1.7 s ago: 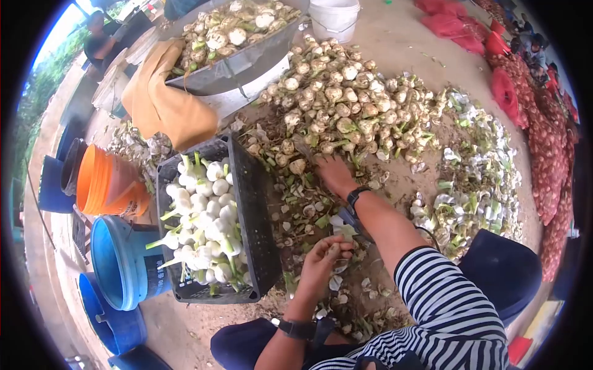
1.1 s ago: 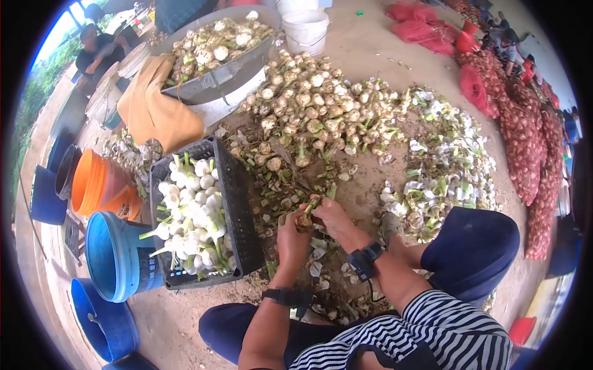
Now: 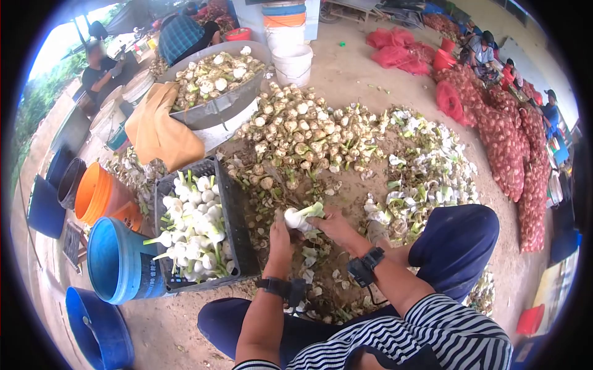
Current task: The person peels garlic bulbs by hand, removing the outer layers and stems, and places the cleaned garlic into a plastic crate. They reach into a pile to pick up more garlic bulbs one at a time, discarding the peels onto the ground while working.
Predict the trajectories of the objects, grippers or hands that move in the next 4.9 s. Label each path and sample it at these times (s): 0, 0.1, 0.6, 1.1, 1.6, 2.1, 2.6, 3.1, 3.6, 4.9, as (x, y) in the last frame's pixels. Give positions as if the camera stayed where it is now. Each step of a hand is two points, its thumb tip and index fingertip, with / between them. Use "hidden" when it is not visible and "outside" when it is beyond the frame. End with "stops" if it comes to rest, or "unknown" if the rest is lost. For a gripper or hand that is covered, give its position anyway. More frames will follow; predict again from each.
garlic bulb with green stem: hidden hidden hidden (291, 178) (286, 200) (308, 222) (303, 211) (296, 218) (282, 215) hidden
left hand: (288, 214)/(297, 216) (289, 212)/(287, 213) (277, 213)/(283, 213) (237, 204)/(246, 198) (287, 219)/(284, 215) (310, 227)/(306, 213) (302, 212)/(302, 205) (299, 221)/(291, 210) (266, 213)/(274, 214) (279, 213)/(282, 211)
right hand: (311, 217)/(307, 218) (313, 218)/(312, 217) (313, 241)/(305, 239) (311, 199)/(313, 194) (293, 194)/(293, 192) (315, 218)/(312, 218) (313, 207)/(309, 204) (311, 216)/(311, 215) (325, 207)/(319, 208) (273, 179)/(270, 175)

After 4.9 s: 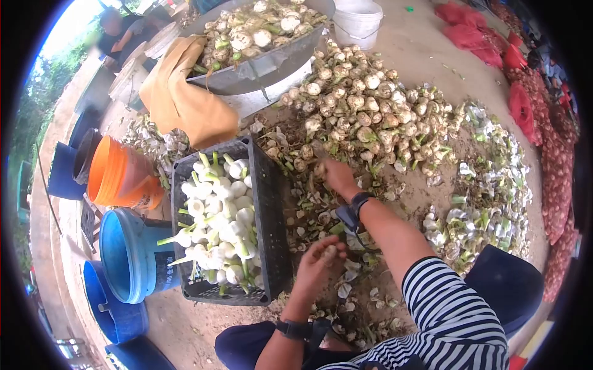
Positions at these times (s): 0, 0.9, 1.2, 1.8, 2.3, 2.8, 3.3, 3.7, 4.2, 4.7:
garlic bulb with green stem: (321, 170) (357, 260) (365, 260) (365, 266) (361, 262) (346, 248) hidden hidden hidden hidden
garlic bulb with green stem: hidden hidden hidden hidden hidden hidden hidden hidden (351, 252) (364, 257)
left hand: (332, 247)/(335, 238) (348, 262)/(349, 248) (360, 267)/(360, 248) (362, 273)/(354, 258) (345, 262)/(352, 256) (325, 244)/(335, 242) (369, 294)/(377, 280) (356, 289)/(362, 268) (355, 267)/(345, 248) (366, 273)/(361, 255)
right hand: (325, 173)/(323, 166) (375, 248)/(371, 230) (383, 260)/(378, 248) (375, 259)/(372, 250) (371, 265)/(370, 254) (408, 232)/(408, 223) (395, 203)/(390, 194) (390, 171)/(387, 166) (359, 243)/(354, 236) (375, 251)/(367, 238)

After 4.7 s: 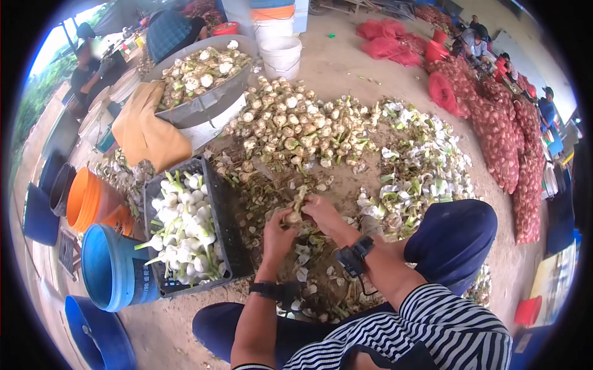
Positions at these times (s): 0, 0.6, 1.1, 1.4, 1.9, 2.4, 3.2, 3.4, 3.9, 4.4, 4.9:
garlic bulb with green stem: (294, 215) (286, 215) (284, 213) (292, 216) (286, 219) (235, 203) hidden hidden hidden hidden hidden
garlic bulb with green stem: hidden hidden hidden hidden hidden hidden (293, 209) (297, 219) (301, 219) (293, 219) (298, 227)
left hand: (298, 225)/(291, 212) (271, 213)/(277, 205) (275, 213)/(283, 210) (292, 221)/(282, 209) (272, 213)/(277, 213) (224, 207)/(234, 201) (289, 215)/(284, 207) (298, 226)/(290, 213) (287, 216)/(290, 212) (279, 216)/(285, 212) (289, 220)/(289, 221)
right hand: (301, 208)/(293, 201) (301, 205)/(295, 196) (298, 214)/(297, 211) (302, 212)/(309, 211) (309, 232)/(303, 227) (336, 197)/(335, 192) (306, 196)/(302, 191) (305, 208)/(299, 202) (313, 213)/(307, 205) (303, 220)/(302, 215) (311, 219)/(315, 207)

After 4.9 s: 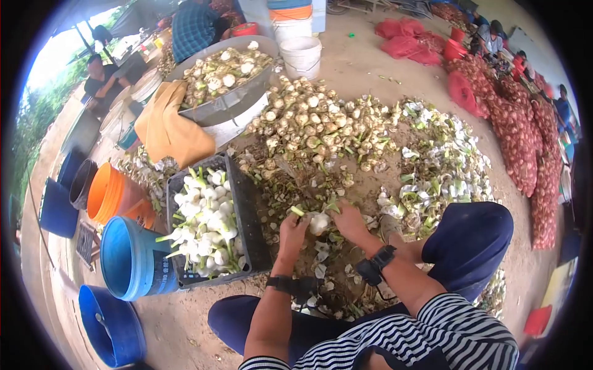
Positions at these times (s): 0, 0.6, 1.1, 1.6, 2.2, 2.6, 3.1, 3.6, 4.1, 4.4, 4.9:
garlic bulb with green stem: (318, 223) (245, 213) hidden hidden hidden hidden hidden hidden hidden hidden hidden
garlic bulb with green stem: hidden hidden (346, 175) (311, 222) (312, 215) (314, 208) (317, 216) (301, 211) hidden hidden hidden
garlic bulb with green stem: hidden hidden hidden hidden hidden hidden hidden hidden (370, 165) (341, 183) (310, 216)
left hand: (309, 216)/(309, 217) (237, 213)/(244, 204) (306, 215)/(313, 215) (314, 231)/(306, 215) (300, 210)/(304, 205) (309, 211)/(309, 202) (312, 217)/(310, 209) (290, 210)/(294, 208) (297, 208)/(304, 209) (320, 220)/(320, 216) (314, 227)/(308, 214)
right hand: (330, 215)/(335, 204) (351, 220)/(348, 220) (346, 179)/(349, 175) (316, 216)/(310, 212) (327, 211)/(321, 205) (323, 209)/(319, 206) (326, 215)/(331, 213) (336, 212)/(330, 206) (369, 169)/(372, 163) (347, 176)/(347, 169) (318, 212)/(312, 201)

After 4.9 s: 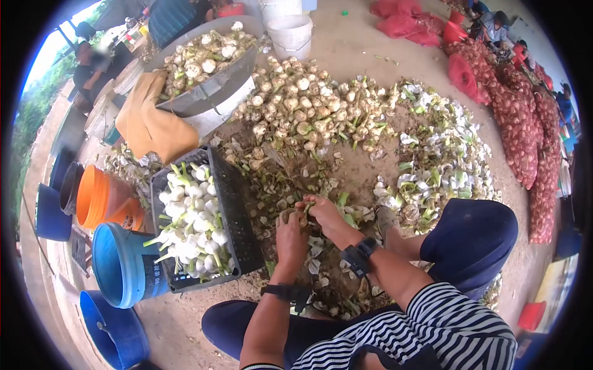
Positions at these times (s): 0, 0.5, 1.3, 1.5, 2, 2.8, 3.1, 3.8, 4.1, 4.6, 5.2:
garlic bulb with green stem: (301, 216) (301, 215) (305, 215) (307, 215) (287, 207) (300, 206) (230, 211) hidden hidden hidden hidden
garlic bulb with green stem: hidden hidden hidden hidden hidden hidden hidden (308, 194) (303, 215) (299, 214) (305, 223)
left hand: (305, 228)/(299, 214) (292, 213)/(295, 205) (301, 221)/(295, 208) (302, 217)/(298, 211) (276, 206)/(278, 203) (291, 201)/(295, 199) (242, 205)/(247, 200) (306, 217)/(299, 207) (306, 227)/(303, 209) (286, 211)/(291, 203) (299, 220)/(294, 215)
right hand: (309, 211)/(303, 198) (319, 206)/(312, 202) (314, 209)/(316, 201) (316, 207)/(318, 200) (335, 198)/(330, 194) (323, 201)/(319, 203) (365, 184)/(368, 184) (320, 188)/(316, 180) (306, 205)/(301, 196) (315, 207)/(308, 200) (315, 219)/(315, 212)

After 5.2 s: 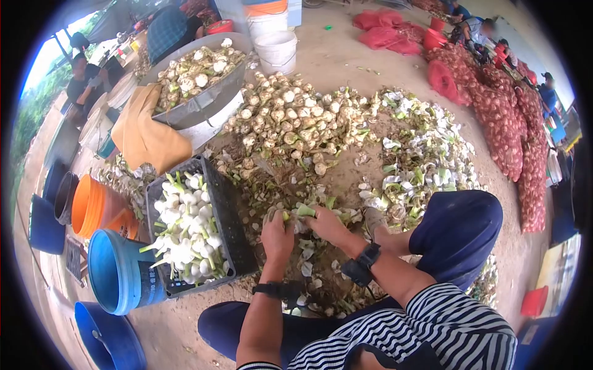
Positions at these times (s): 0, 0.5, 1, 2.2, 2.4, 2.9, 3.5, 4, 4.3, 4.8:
garlic bulb with green stem: (295, 220) (275, 218) hidden hidden hidden hidden hidden hidden hidden hidden
garlic bulb with green stem: (321, 169) (321, 169) (321, 169) (288, 205) (288, 201) (294, 205) (269, 209) hidden hidden hidden
garlic bulb with green stem: hidden hidden hidden hidden hidden hidden hidden (291, 196) (296, 211) (293, 217)
left hand: (289, 217)/(284, 213) (256, 213)/(264, 213) (233, 227)/(250, 223) (276, 202)/(280, 195) (273, 200)/(279, 192) (278, 204)/(274, 199) (249, 210)/(257, 207) (247, 213)/(259, 209) (284, 217)/(283, 213) (296, 228)/(289, 211)
right hand: (304, 217)/(303, 211) (312, 209)/(303, 202) (328, 169)/(329, 178) (302, 197)/(296, 191) (305, 191)/(298, 186) (302, 202)/(299, 200) (309, 208)/(302, 202) (297, 198)/(292, 196) (295, 203)/(296, 202) (297, 211)/(291, 208)

